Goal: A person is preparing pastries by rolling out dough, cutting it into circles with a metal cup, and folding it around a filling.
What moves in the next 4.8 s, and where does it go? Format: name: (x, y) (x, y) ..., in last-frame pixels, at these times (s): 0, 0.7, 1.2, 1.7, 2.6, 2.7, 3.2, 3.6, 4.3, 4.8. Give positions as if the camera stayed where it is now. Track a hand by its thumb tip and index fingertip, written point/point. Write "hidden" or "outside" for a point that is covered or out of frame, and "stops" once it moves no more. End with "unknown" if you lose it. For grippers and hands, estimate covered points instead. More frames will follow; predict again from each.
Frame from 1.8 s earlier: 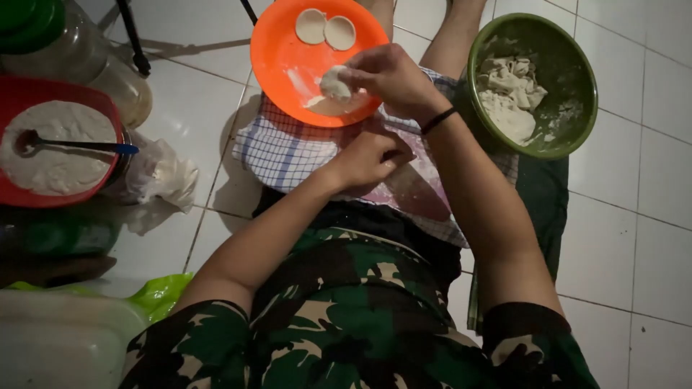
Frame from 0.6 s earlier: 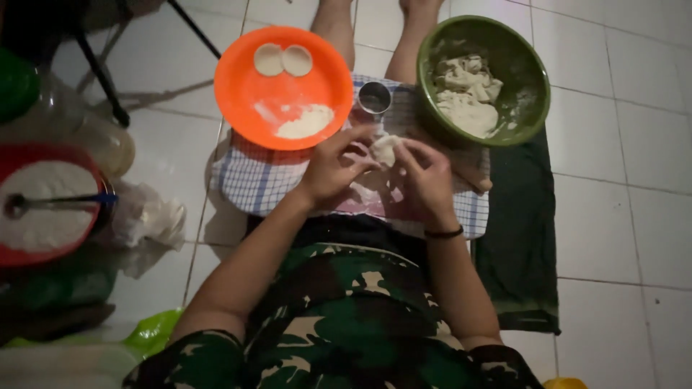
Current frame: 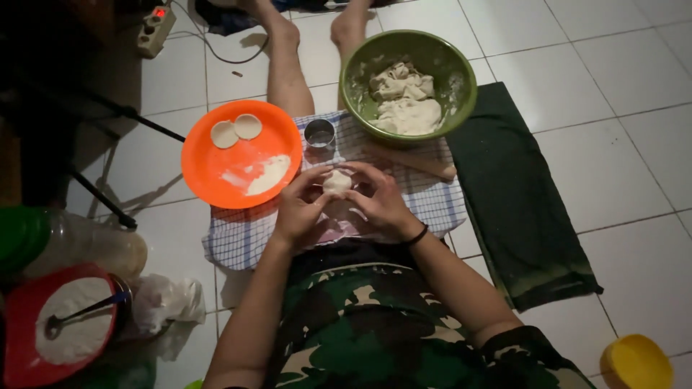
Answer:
left hand: (342, 196)/(331, 167) (344, 194)/(341, 173) (335, 189)/(337, 195) (335, 186)/(336, 184) stops
right hand: (335, 198)/(336, 164) (348, 181)/(349, 175) (344, 187)/(346, 182) (341, 187)/(343, 183) (347, 188)/(345, 182) (346, 186)/(346, 183) (339, 190)/(340, 183) (347, 185)/(349, 179) (335, 190)/(339, 182) (344, 184)/(350, 177)

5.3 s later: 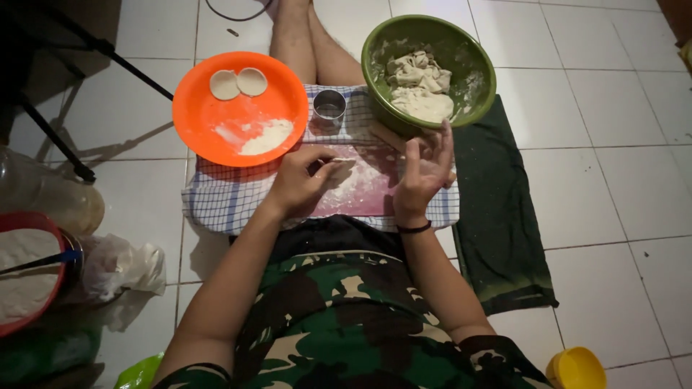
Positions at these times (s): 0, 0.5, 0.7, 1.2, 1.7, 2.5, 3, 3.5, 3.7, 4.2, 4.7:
left hand: (339, 165)/(339, 159) (336, 166)/(337, 160) (337, 164)/(337, 157) (337, 169)/(340, 159) (326, 169)/(334, 158) (336, 164)/(332, 144) (329, 167)/(331, 141) (332, 165)/(332, 152) stops
right hand: (408, 140)/(445, 121) (417, 143)/(450, 125) (413, 139)/(428, 131) (347, 169)/(345, 166) (343, 165)/(345, 142) (345, 162)/(346, 154) (332, 174)/(335, 161) (342, 165)/(346, 157) (341, 165)/(342, 153) (338, 169)/(340, 160) (335, 170)/(339, 158)

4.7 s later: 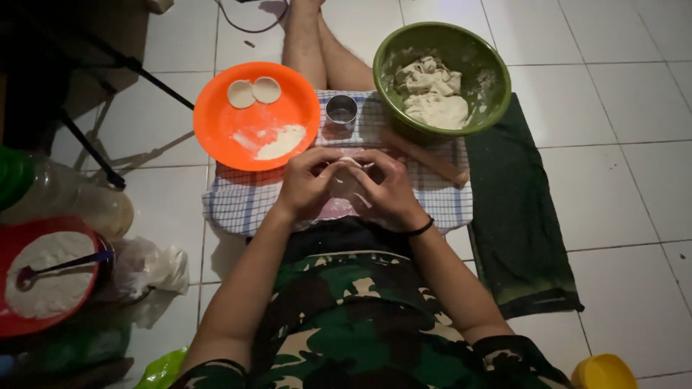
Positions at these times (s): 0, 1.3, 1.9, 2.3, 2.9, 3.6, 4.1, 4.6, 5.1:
left hand: (346, 165)/(346, 158) (339, 165)/(342, 158) (350, 178)/(346, 158) (345, 166)/(346, 158) (342, 165)/(344, 158) (343, 168)/(342, 161) stops
right hand: (346, 173)/(349, 160) (354, 166)/(354, 161) (358, 164)/(358, 158) (353, 167)/(356, 148) (350, 170)/(352, 153) (356, 174)/(353, 160) stops

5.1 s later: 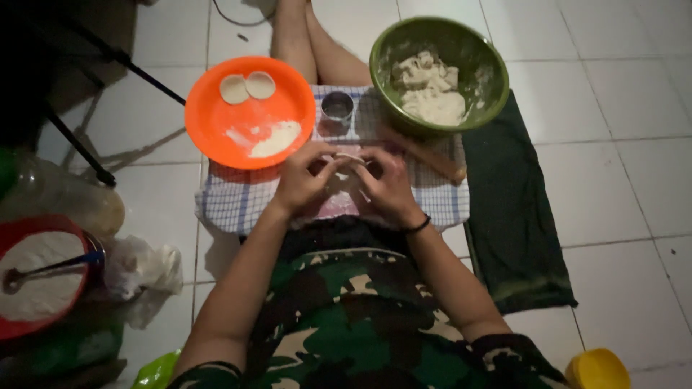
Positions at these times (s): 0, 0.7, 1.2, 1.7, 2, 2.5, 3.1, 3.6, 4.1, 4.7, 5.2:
left hand: (344, 163)/(342, 149) (344, 162)/(342, 146) (348, 172)/(344, 157) (346, 166)/(343, 162) (347, 176)/(346, 162) (343, 167)/(341, 161) (345, 169)/(339, 149) (344, 170)/(342, 166) (350, 179)/(345, 162) (347, 167)/(344, 167) (341, 174)/(342, 160)

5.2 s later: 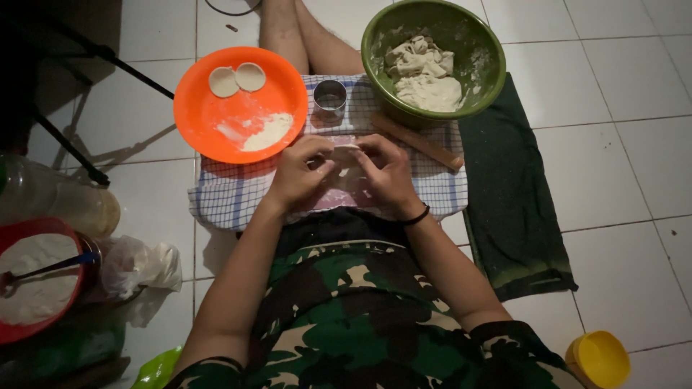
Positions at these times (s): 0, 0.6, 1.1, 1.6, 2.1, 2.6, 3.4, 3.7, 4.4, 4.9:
left hand: (335, 164)/(335, 150) (341, 161)/(339, 149) (340, 161)/(337, 149) (337, 156)/(336, 151) (335, 155)/(332, 152) (340, 159)/(333, 130) (343, 161)/(337, 139) (331, 159)/(333, 147) stops
right hand: (350, 154)/(351, 146) (346, 156)/(346, 150) (347, 154)/(347, 140) (342, 162)/(344, 156) (345, 163)/(348, 161) (351, 160)/(350, 150) (357, 157)/(353, 147) (353, 149)/(353, 145) (340, 161)/(346, 135) (346, 156)/(352, 141)

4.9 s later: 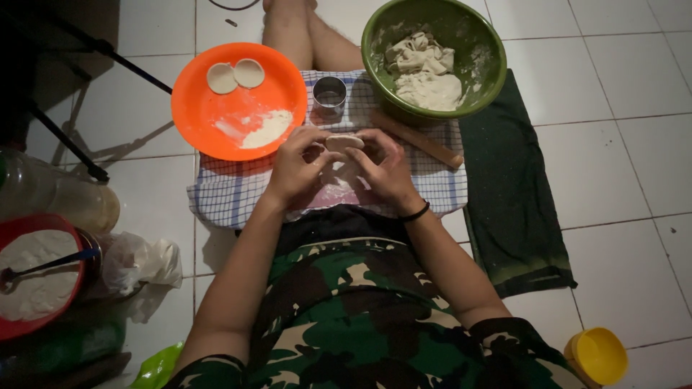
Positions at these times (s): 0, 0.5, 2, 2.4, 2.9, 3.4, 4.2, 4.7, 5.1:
right hand: (347, 152)/(353, 136) (352, 151)/(354, 140) (343, 159)/(348, 147) (349, 155)/(353, 148) (341, 163)/(342, 148) (349, 160)/(349, 151) (347, 155)/(351, 148) (344, 151)/(347, 134) (343, 158)/(344, 148)

